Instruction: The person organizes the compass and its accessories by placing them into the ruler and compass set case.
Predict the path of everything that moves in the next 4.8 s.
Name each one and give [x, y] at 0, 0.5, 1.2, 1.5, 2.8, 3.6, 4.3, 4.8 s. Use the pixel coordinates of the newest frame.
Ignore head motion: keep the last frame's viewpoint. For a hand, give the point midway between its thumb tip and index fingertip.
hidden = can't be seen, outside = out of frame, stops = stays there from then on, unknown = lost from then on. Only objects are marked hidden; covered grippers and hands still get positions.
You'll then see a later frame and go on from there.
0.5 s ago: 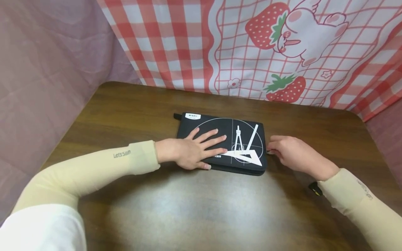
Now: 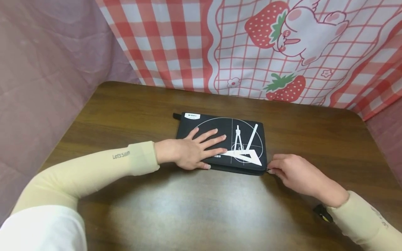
right hand: [271, 172] [261, 177] [237, 176] [225, 174] [233, 160] stops

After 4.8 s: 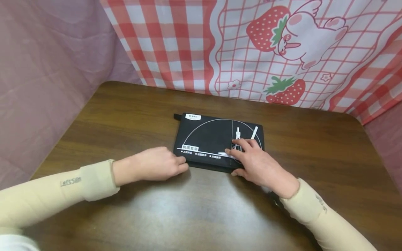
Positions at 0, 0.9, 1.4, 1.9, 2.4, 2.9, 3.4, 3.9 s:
left hand: [183, 166] [173, 159] [170, 153] [176, 137] [182, 120] [184, 120] [189, 123] [189, 124]

